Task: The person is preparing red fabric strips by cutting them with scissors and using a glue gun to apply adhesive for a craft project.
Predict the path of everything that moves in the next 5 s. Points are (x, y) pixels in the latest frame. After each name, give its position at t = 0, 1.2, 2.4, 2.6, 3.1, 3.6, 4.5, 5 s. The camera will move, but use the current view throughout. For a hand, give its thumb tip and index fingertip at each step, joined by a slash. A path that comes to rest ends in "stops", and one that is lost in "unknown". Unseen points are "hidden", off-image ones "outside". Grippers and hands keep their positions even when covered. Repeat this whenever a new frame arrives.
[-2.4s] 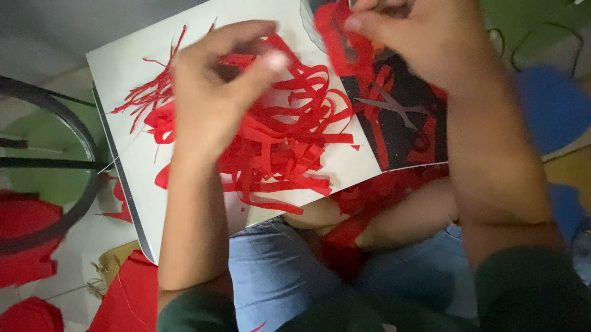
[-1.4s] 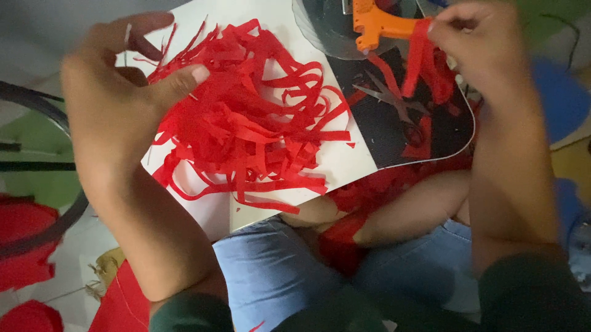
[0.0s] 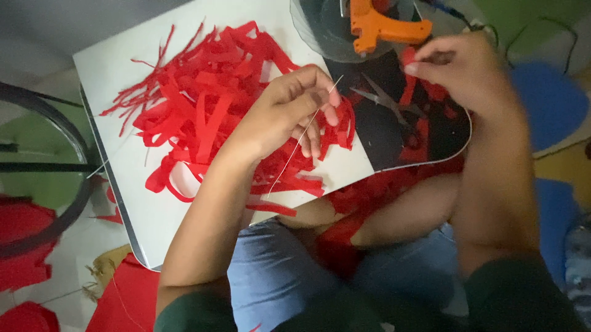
orange hot glue gun: (374, 27) (365, 17) (437, 68) (421, 79) (415, 83) stops
thin white wire: (304, 134) (294, 105) (316, 99) (316, 100) (320, 106) stops
red fabric strip: (409, 78) (376, 136) stops
left hand: (329, 95)/(334, 103) (306, 81)/(323, 67) (316, 84)/(321, 74) (315, 85)/(320, 76) (321, 90)/(325, 80) stops
right hand: (408, 69)/(413, 66) (389, 39)/(389, 3) (408, 109)/(401, 85) (400, 114)/(390, 103) (389, 111)/(387, 110) (387, 107)/(389, 116) (386, 112)/(391, 116) (391, 113)/(390, 113)

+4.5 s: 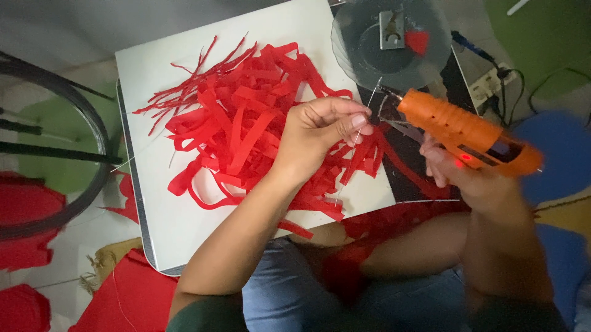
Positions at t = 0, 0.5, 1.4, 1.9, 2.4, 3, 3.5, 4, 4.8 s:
orange hot glue gun: (465, 136) (467, 136) (409, 44) (415, 55) stops
thin white wire: (358, 135) (359, 134) (355, 124) (350, 121) (341, 134) (365, 148) (380, 156) (383, 156) (399, 147)
red fabric strip: (402, 168) (402, 168) (402, 168) (402, 168) (405, 168) (415, 155) (418, 137) (417, 135) (426, 138)
left hand: (361, 120)/(366, 111) (362, 120)/(366, 112) (356, 113)/(361, 107) (354, 108)/(356, 106) (345, 107)/(348, 100) (378, 136)/(381, 126) (387, 149)/(391, 139) (391, 154)/(394, 144) (381, 151)/(393, 151)
right hand: (421, 148)/(425, 153) (426, 150)/(424, 150) (406, 76)/(429, 39) (432, 100)/(433, 97) (376, 129)/(376, 118) (424, 138)/(427, 129) (418, 139)/(426, 139) (416, 131)/(429, 138) (417, 136)/(431, 131)

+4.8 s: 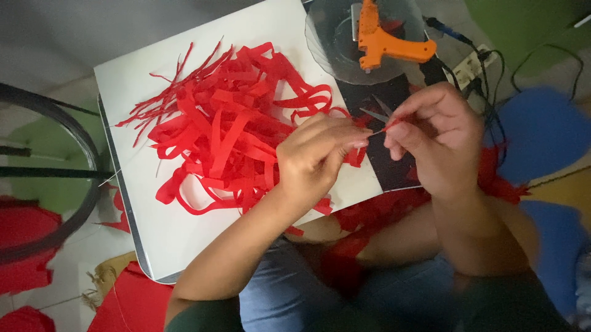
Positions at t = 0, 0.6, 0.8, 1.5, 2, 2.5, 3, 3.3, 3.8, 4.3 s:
thin white wire: (371, 135) (376, 152) (385, 148) (391, 179) (384, 143) (377, 138) (380, 134) (356, 162) (368, 139) (379, 117)
red fabric strip: (395, 124) (401, 143) (403, 142) (416, 176) (398, 142) (385, 136) (400, 121) (385, 143) (387, 162) (344, 114)
left hand: (352, 140)/(365, 139) (367, 163)/(388, 155) (357, 165)/(383, 148) (379, 191)/(397, 171) (377, 155)/(378, 144) (367, 147)/(372, 143) (371, 147)/(377, 140) (369, 149)/(375, 144) (376, 155)/(380, 147) (336, 116)/(349, 100)
right hand: (388, 122)/(402, 116) (395, 142)/(405, 133) (396, 143)/(408, 133) (403, 169)/(407, 170) (399, 133)/(396, 135) (383, 133)/(384, 134) (403, 117)/(402, 116) (432, 111)/(392, 100) (423, 124)/(378, 103) (392, 121)/(388, 121)

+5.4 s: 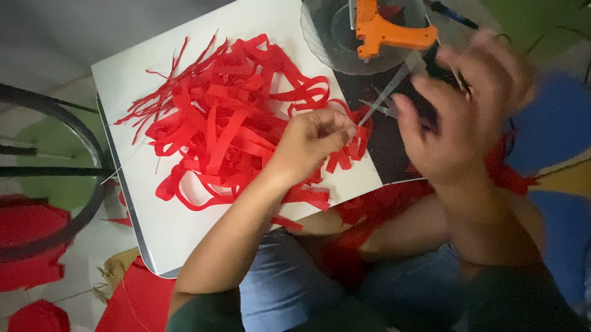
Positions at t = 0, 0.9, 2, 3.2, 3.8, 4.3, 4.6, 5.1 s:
orange hot glue gun: (379, 30) (379, 30) (374, 23) (458, 151) (445, 153) (457, 147) (461, 144) (471, 138)
thin white wire: (384, 94) (362, 99) (306, 19) (306, 18) (310, 26) (314, 25) (318, 26) (336, 29)
left hand: (350, 132)/(354, 136) (349, 124)/(354, 104) (310, 30)/(316, 22) (307, 32)/(309, 19) (314, 35)/(316, 25) (317, 36)/(321, 28) (322, 41)/(324, 32) (337, 56)/(339, 42)
right hand: (397, 95)/(411, 74) (353, 150)/(350, 150) (399, 41)/(392, 18) (450, 174)/(410, 157) (480, 178)/(425, 162) (466, 154)/(429, 168) (458, 150)/(433, 172) (452, 136)/(434, 158)

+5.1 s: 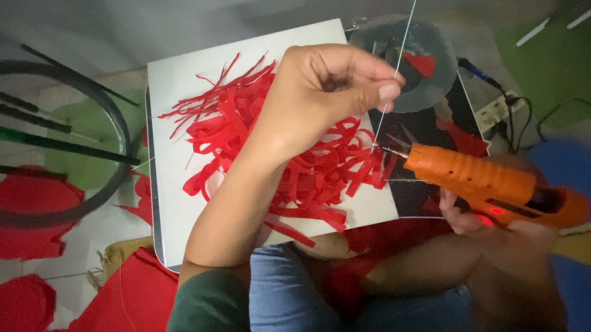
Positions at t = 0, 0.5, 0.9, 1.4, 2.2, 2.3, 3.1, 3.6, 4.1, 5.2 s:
orange hot glue gun: (488, 185) (477, 193) (474, 95) (401, 73) (406, 83) stops
thin white wire: (397, 72) (390, 72) (382, 68) (373, 64) (404, 152) (424, 151) (462, 127) (467, 128) (461, 129) (475, 133)
red fabric strip: hidden hidden hidden hidden hidden hidden (444, 119) (459, 120) (430, 139) (436, 155)
left hand: (393, 93)/(397, 83) (388, 90)/(391, 80) (381, 85)/(384, 76) (374, 80)/(377, 71) (395, 107)/(390, 119) (374, 76)/(396, 68) (433, 135)/(439, 121) (450, 145)/(452, 120) (430, 124)/(435, 98) (417, 150)/(420, 150)
right hand: (469, 181)/(449, 199) (465, 197)/(451, 199) (437, 132)/(487, 93) (387, 112)/(412, 62) (413, 157)/(418, 151) (433, 158)/(434, 156) (485, 151)/(455, 148) (478, 143)/(471, 132) (484, 130)/(471, 127) (475, 132)/(495, 139)

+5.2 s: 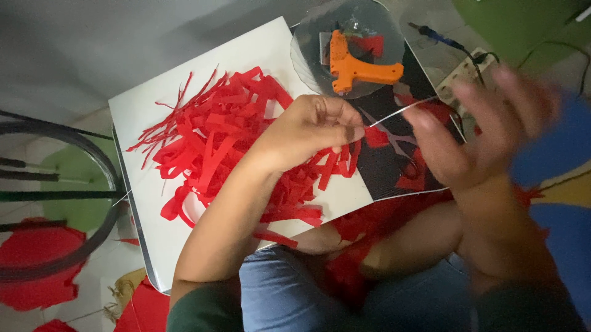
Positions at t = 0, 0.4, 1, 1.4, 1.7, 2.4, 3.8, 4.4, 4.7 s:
thin white wire: (406, 108) (390, 98) (388, 106) (387, 122) (394, 119) (391, 114) (393, 126) (393, 125) (444, 97)
red fabric strip: (376, 136) (381, 122) (379, 117) (395, 119) (401, 116) (387, 120) (399, 125) (391, 129) (391, 128)
left hand: (357, 135)/(361, 135) (353, 126)/(363, 122) (360, 121)/(361, 118) (378, 127)/(378, 124) (382, 131)/(378, 121) (369, 118)/(370, 123) (378, 136)/(384, 129) (378, 131)/(379, 129) (383, 135)/(389, 115)
right hand: (404, 108)/(416, 113) (368, 133)/(397, 98) (391, 118)/(393, 116) (403, 116)/(402, 116) (408, 104)/(413, 112) (398, 123)/(397, 126) (402, 115)/(412, 123) (397, 123)/(395, 127) (401, 126)/(399, 127)

